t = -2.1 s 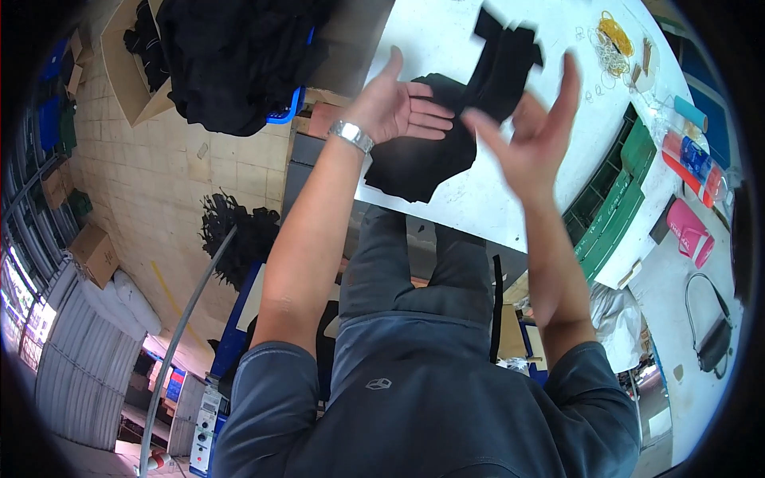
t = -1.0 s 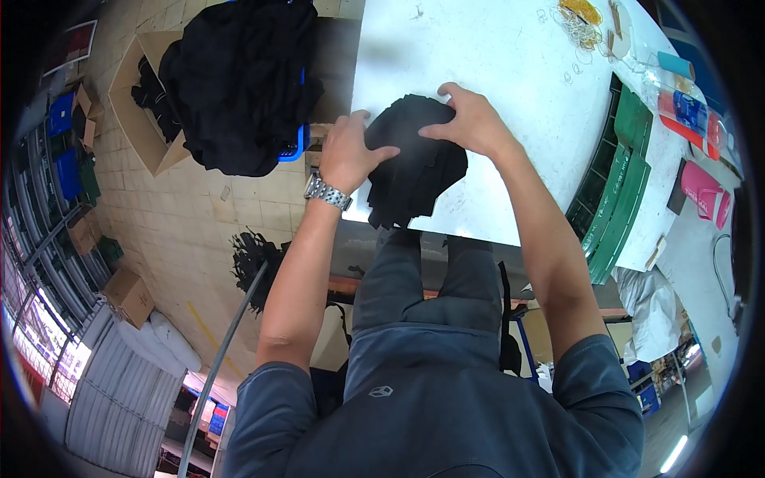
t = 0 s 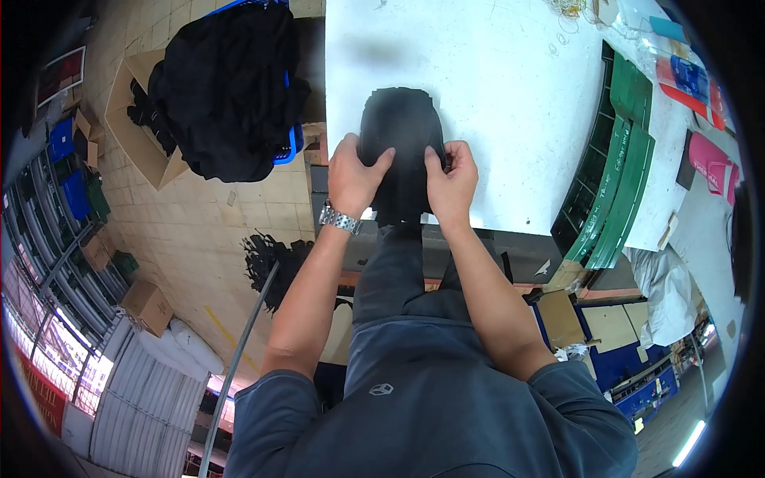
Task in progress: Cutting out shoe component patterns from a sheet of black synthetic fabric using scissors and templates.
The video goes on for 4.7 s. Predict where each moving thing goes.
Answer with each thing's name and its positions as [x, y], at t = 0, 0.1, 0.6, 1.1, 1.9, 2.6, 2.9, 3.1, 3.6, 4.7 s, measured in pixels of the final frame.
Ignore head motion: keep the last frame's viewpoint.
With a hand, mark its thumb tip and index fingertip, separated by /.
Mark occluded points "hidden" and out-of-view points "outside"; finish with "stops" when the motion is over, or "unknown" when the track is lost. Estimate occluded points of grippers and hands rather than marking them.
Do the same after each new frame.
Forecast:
stack of black fabric pieces: [402, 153] [402, 153] [404, 149] [407, 144] [393, 151] [434, 162] [442, 159] [440, 159] [465, 147] [489, 148]
left hand: [390, 153]/[361, 155] [393, 153]/[363, 154] [408, 145]/[376, 143] [410, 146]/[384, 143] [391, 152]/[380, 136] [417, 157]/[409, 156] [411, 162]/[395, 166] [416, 163]/[403, 166] [445, 157]/[432, 164] [481, 150]/[463, 125]
right hand: [426, 151]/[437, 156] [429, 146]/[438, 151] [426, 148]/[438, 148] [421, 153]/[422, 146] [408, 156]/[430, 114] [446, 170]/[433, 141] [447, 154]/[439, 136] [435, 158]/[437, 133] [448, 152]/[450, 137] [481, 139]/[493, 121]

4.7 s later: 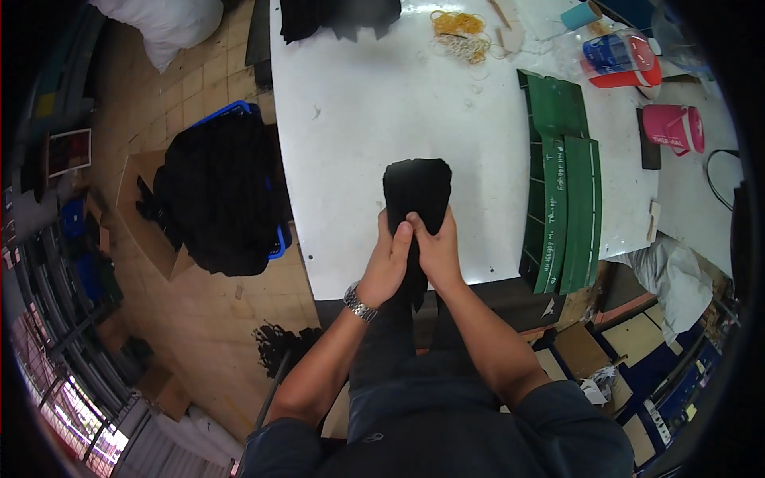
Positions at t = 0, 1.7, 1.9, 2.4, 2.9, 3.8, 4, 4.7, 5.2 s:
stack of black fabric pieces: [417, 217] [372, 249] [360, 260] [436, 284] [558, 308] [635, 404] [636, 408] [643, 415] [613, 418]
left hand: [404, 222]/[395, 204] [380, 253]/[382, 239] [367, 266]/[367, 255] [451, 294]/[442, 274] [563, 318]/[553, 305] [634, 411]/[632, 397] [634, 414]/[633, 401] [640, 423]/[642, 408] [614, 433]/[614, 407]
right hand: [406, 212]/[419, 193] [466, 89]/[473, 82] [464, 83]/[464, 75] [520, 282]/[518, 277] [564, 409]/[564, 405] [595, 423]/[596, 420] [593, 427]/[594, 421] [585, 411]/[588, 404] [614, 406]/[618, 398]

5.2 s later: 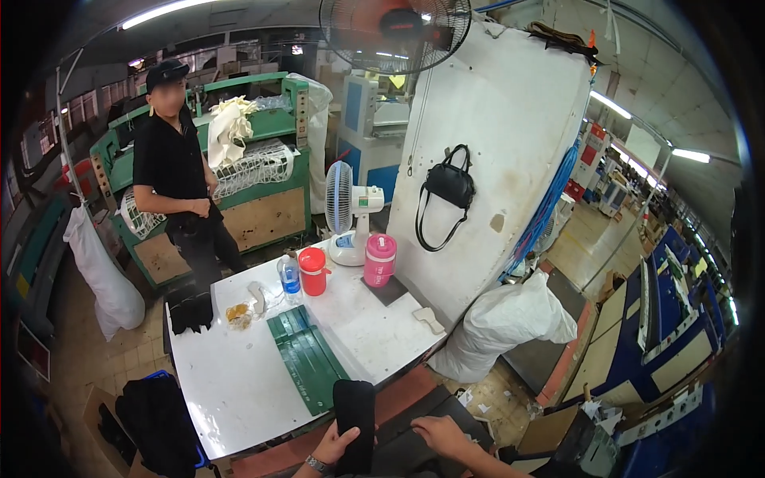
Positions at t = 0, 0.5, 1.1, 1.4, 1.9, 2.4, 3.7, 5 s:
stack of black fabric pieces: [354, 424] [354, 417] [534, 363] [553, 346] [547, 341] [552, 351] [554, 348] [564, 350]
pale rubber band: hidden hidden hidden [566, 357] [570, 351] stops
left hand: [360, 429]/[371, 423] [360, 420]/[373, 410] [540, 364]/[533, 366] [559, 348]/[551, 347] [555, 360]/[555, 350] [559, 356]/[551, 350] [560, 350]/[550, 352] [561, 355]/[550, 359]
right hand: [416, 430]/[416, 424] [397, 424]/[394, 415] [544, 361]/[544, 351] [586, 361]/[572, 353] [591, 352]/[591, 318] [578, 368]/[579, 343] [583, 358]/[582, 352] [579, 360]/[579, 358]

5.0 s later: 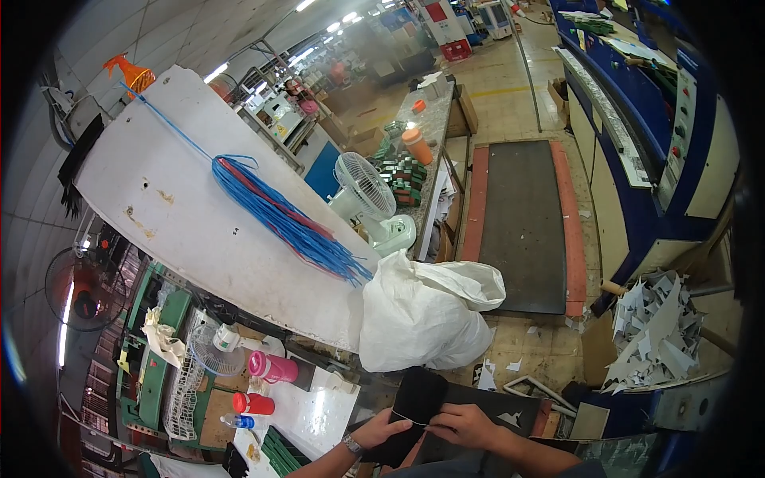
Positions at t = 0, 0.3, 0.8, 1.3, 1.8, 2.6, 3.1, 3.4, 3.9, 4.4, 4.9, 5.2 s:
stack of black fabric pieces: [406, 416] [407, 416] [407, 414] [405, 417] [393, 403] [333, 396] [247, 473] outside outside outside outside outside
pale rubber band: [409, 419] [408, 420] [408, 418] [416, 422] [412, 410] [380, 389] [276, 460] outside outside outside outside outside
left hand: [410, 421]/[414, 416] [410, 421]/[414, 416] [411, 420]/[415, 412] [410, 424]/[415, 414] [396, 408]/[402, 402] [331, 392]/[343, 386] [245, 477]/[255, 463] outside outside outside outside outside
right hand: [430, 431]/[433, 424] [430, 432]/[433, 425] [426, 421]/[440, 392] [434, 429]/[440, 411] [434, 435]/[429, 410] [502, 372]/[473, 342] [282, 433]/[273, 407] outside/[222, 464] outside outside outside outside

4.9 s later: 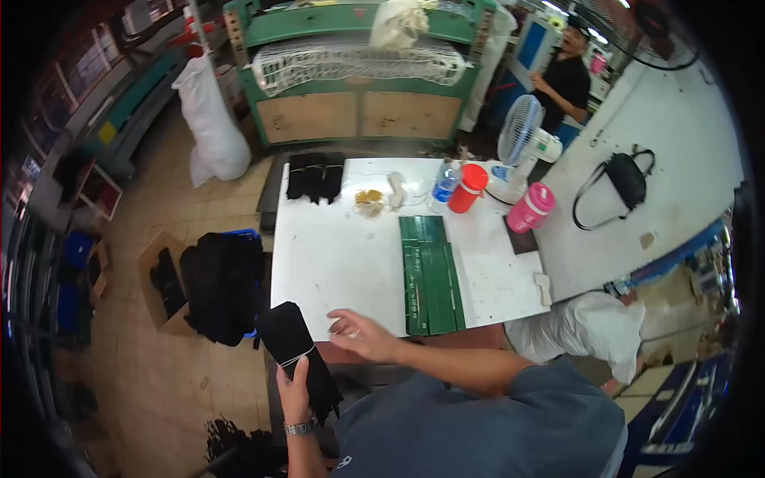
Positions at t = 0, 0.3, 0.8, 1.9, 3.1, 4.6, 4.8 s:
stack of black fabric pieces: [299, 358] [323, 319] [307, 303] hidden [386, 337] [348, 179] [345, 182]
pale rubber band: [298, 356] [332, 320] [311, 285] hidden [393, 333] [352, 176] hidden
left hand: [304, 359]/[300, 347] [334, 325]/[322, 313] [203, 359]/[206, 351] unknown
right hand: [332, 343]/[325, 320] [340, 315]/[322, 319] [318, 274]/[309, 286] [334, 334]/[340, 333] [396, 335]/[391, 338] [351, 191]/[363, 178] [351, 186]/[359, 176]

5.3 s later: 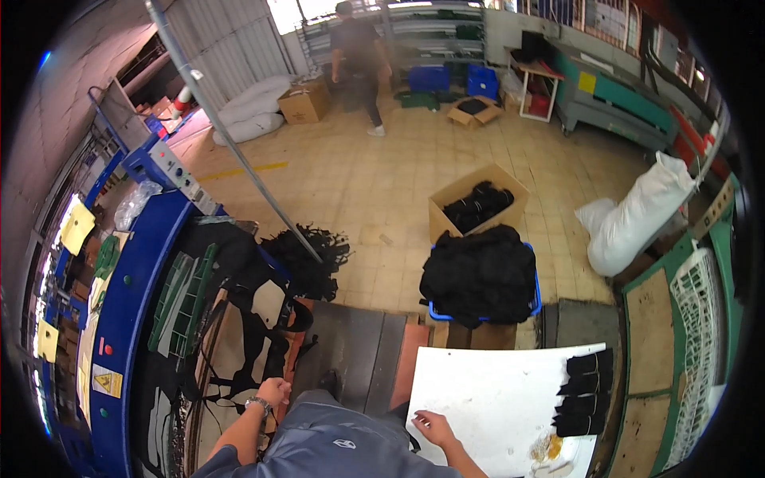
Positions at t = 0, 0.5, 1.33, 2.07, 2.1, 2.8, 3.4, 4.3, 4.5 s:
green ladder-shaped cutting die: [194, 301] [194, 301] [192, 306] [208, 319] [210, 317] [197, 340] [186, 349] [194, 334] [247, 350]
green ladder-shaped cutting die: [167, 301] [167, 301] [167, 301] [167, 301] [167, 301] [167, 301] [166, 302] [162, 344] [207, 371]
left hand: [287, 384]/[288, 390] [254, 376]/[262, 390] [176, 332]/[175, 328] [201, 407]/[193, 409] [202, 408]/[194, 410] [183, 358]/[168, 348] [168, 375]/[159, 359] [164, 365]/[177, 354] [210, 381]/[228, 372]
right hand: [416, 421]/[420, 413] [463, 406]/[469, 409] [212, 269]/[210, 268] [202, 309]/[180, 306] [203, 308]/[182, 305] [183, 334]/[171, 325] [175, 303]/[175, 298] [173, 355]/[175, 359] [215, 381]/[217, 382]

